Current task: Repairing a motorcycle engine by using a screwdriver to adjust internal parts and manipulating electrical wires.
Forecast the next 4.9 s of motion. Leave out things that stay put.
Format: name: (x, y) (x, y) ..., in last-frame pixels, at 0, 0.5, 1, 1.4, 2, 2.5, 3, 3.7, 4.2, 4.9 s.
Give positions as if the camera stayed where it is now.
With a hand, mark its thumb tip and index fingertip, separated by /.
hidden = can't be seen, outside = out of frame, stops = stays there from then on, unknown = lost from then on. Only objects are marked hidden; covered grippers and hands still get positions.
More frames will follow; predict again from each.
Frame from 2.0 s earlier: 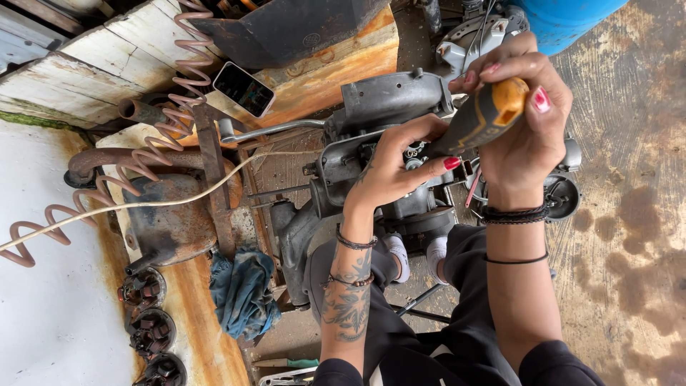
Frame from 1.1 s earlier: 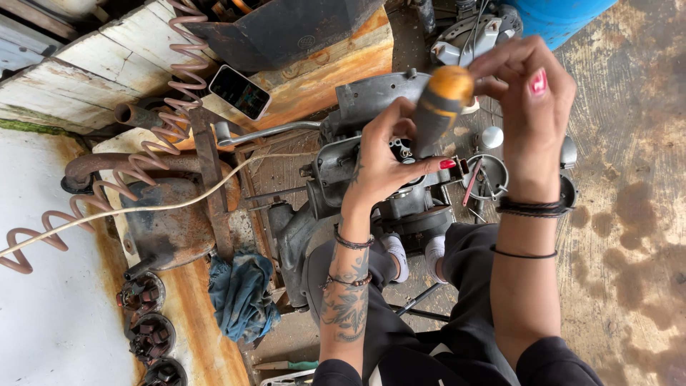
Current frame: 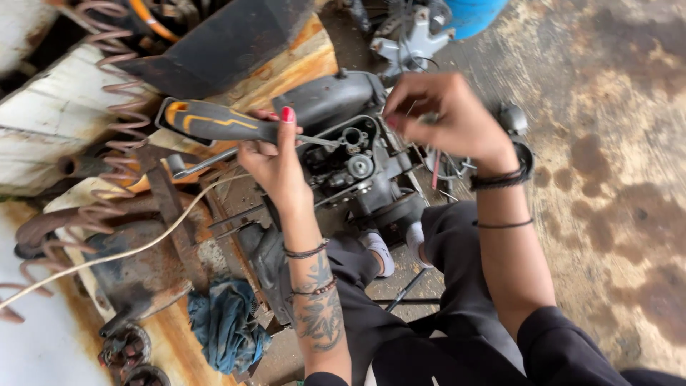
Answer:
large grey and yellow screwdriver: (230, 124) (226, 126) (229, 129) (236, 125) (273, 148) (258, 164) (264, 174) (263, 171) (264, 178) (255, 168)
small red-handled screwdriver: hidden (457, 202) (457, 202) (457, 202) (457, 202) (457, 202) (457, 202) (457, 202) (461, 212) (503, 103)
round metal carburetor cap: (360, 166) (360, 166) (360, 166) (360, 166) (357, 165) (436, 121) (491, 215) hidden hidden hidden
small metal screw: (392, 118) (526, 203) hidden hidden hidden hidden hidden hidden hidden hidden
left hand: (287, 111)/(270, 117) (282, 115)/(267, 121) (284, 119)/(268, 124) (249, 137)/(267, 113) (286, 151)/(248, 137) (275, 147)/(228, 132) (266, 140)/(233, 130) (268, 138)/(247, 127) (262, 145)/(237, 133) (324, 151)/(327, 140)
right hand: (392, 128)/(388, 117) (528, 194)/(522, 193) (523, 178)/(517, 174) (399, 178)/(389, 151) (360, 178)/(355, 158) (423, 127)/(415, 116) (492, 205)/(492, 204) (460, 223)/(454, 206) (451, 214)/(448, 217) (562, 80)/(545, 72)

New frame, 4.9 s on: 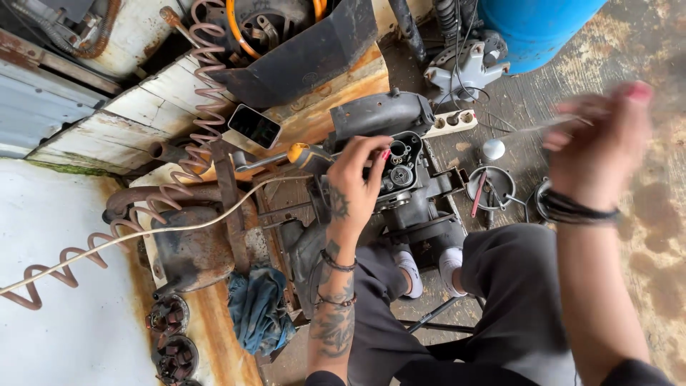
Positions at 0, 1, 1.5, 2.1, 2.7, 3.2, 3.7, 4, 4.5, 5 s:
small red-handled screwdriver: (557, 122) (461, 133) (458, 136) (435, 163) (453, 137) (443, 130) (431, 122) (409, 105) (397, 111) (410, 114)
left hand: (381, 148)/(386, 138) (398, 161)/(403, 156) (401, 182)/(401, 162) (401, 181)/(401, 162) (400, 181)/(399, 162) (400, 181)/(398, 162) stops
right hand: (621, 106)/(604, 98) (491, 110)/(469, 122) (487, 114)/(467, 125) (423, 168)/(436, 164) (472, 127)/(460, 133) (464, 130)/(453, 131) (428, 124)/(434, 116) (406, 93)/(415, 101) (393, 108)/(396, 125) (406, 96)/(413, 109)

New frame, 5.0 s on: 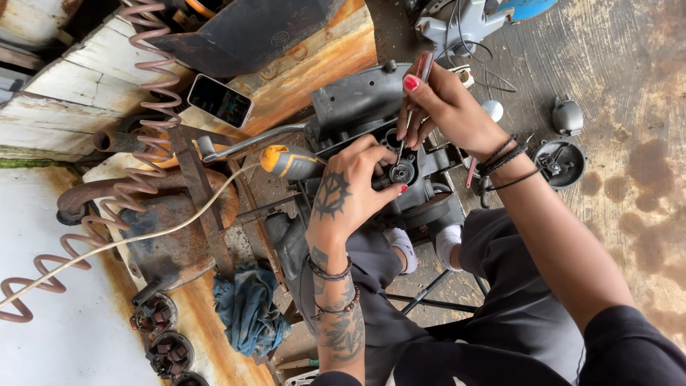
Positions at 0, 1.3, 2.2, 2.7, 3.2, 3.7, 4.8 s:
small red-handled screwdriver: (412, 107) (405, 111) (432, 104) (425, 110) (402, 111) (412, 110) (432, 120)
left hand: (404, 187)/(394, 167) (384, 161)/(390, 159) (384, 175)/(384, 165) (385, 173)/(387, 166) (391, 171)/(392, 171) stops
right hand: (406, 82)/(413, 96) (405, 91)/(399, 105) (435, 83)/(429, 97) (428, 89)/(428, 100) (396, 75)/(399, 96) (413, 74)/(409, 95) (428, 95)/(425, 115)

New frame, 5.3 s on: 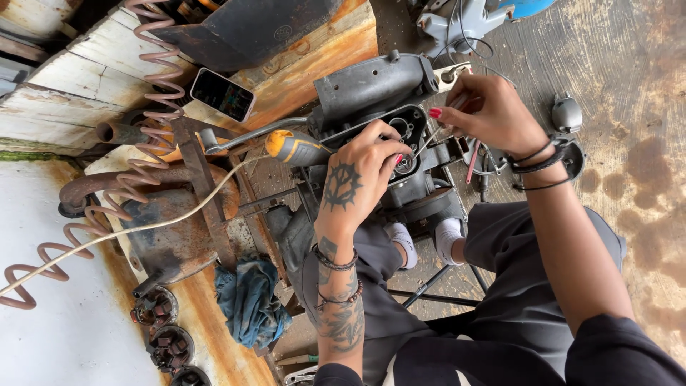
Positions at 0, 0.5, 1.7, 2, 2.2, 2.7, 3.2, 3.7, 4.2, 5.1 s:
small red-handled screwdriver: (446, 121) (440, 134) (469, 119) (467, 120) (459, 129) (438, 126) (448, 133) (470, 120) (445, 126) (513, 72)
thin dark ring gasket: (405, 163) (405, 163) (405, 163) (405, 163) (405, 163) (405, 163) (405, 163) (405, 163) (405, 163) (408, 147)
left hand: (396, 155)/(408, 154) (407, 177)/(408, 154) (405, 173)/(407, 154) (405, 174)/(407, 153) (404, 173)/(406, 151) (404, 175)/(406, 154) (402, 177)/(405, 152) (404, 175)/(404, 153) (406, 172)/(405, 151) (405, 145)/(409, 143)
right hand: (433, 114)/(447, 109) (419, 119)/(451, 136) (456, 90)/(495, 106) (453, 94)/(489, 114) (442, 108)/(470, 122) (431, 107)/(440, 124) (440, 99)/(450, 122) (481, 67)/(485, 113) (451, 78)/(452, 116) (509, 49)/(524, 62)

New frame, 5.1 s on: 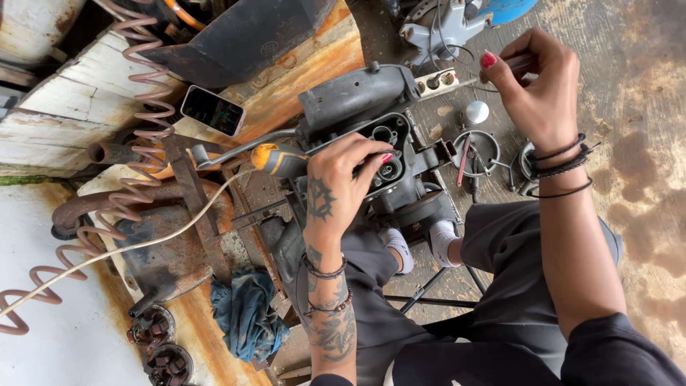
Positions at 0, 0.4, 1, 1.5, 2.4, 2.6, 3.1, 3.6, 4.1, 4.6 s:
small red-handled screwdriver: (488, 76) (499, 85) (452, 94) (448, 103) (431, 89) (432, 89) (430, 98) (499, 86) (452, 123) (436, 135)
thin dark ring gasket: (390, 153) (389, 139) (373, 127) (363, 123) (374, 125) (373, 125) (375, 127) (382, 128) (381, 134) (377, 129)
left hand: (387, 151)/(390, 149) (382, 137)/(388, 135) (365, 131)/(370, 124) (351, 127)/(363, 113) (367, 131)/(369, 124) (364, 131)/(367, 123) (366, 133)/(367, 134) (373, 133)/(367, 140) (373, 138)/(372, 124) (374, 132)/(377, 112)
right hand: (481, 55)/(497, 66) (470, 82)/(498, 75) (447, 83)/(454, 79) (439, 103)/(444, 93) (404, 110)/(421, 71) (414, 102)/(432, 64) (422, 98)/(432, 76) (485, 63)/(497, 51) (437, 120)/(435, 112) (431, 127)/(435, 119)

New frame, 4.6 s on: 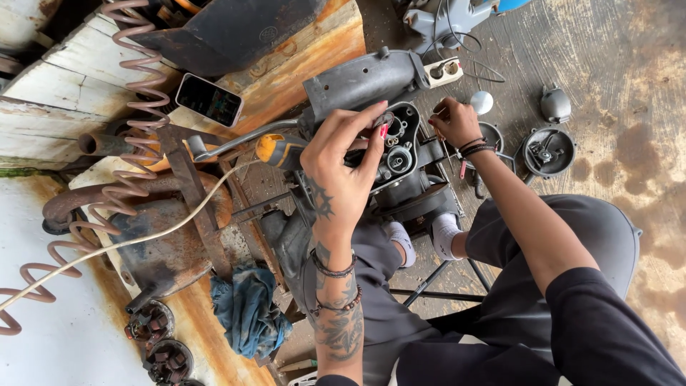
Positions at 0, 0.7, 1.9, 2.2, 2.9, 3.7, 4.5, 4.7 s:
thin dark ring gasket: (384, 121) (386, 122) (427, 136) (422, 134) (419, 140) (425, 145) (428, 139) (423, 138)
left hand: (380, 124)/(383, 103) (377, 126)/(383, 113) (417, 140)/(417, 124) (419, 147)/(407, 130) (408, 151)/(393, 126) (410, 158)/(406, 129) (414, 155)/(408, 116) (418, 157)/(407, 113)
right hand: (432, 120)/(437, 112) (483, 14)/(476, 14) (436, 138)/(429, 123) (426, 138)/(410, 133) (438, 134)/(422, 120) (450, 141)/(431, 114) (450, 132)/(431, 107) (436, 123)/(423, 106)

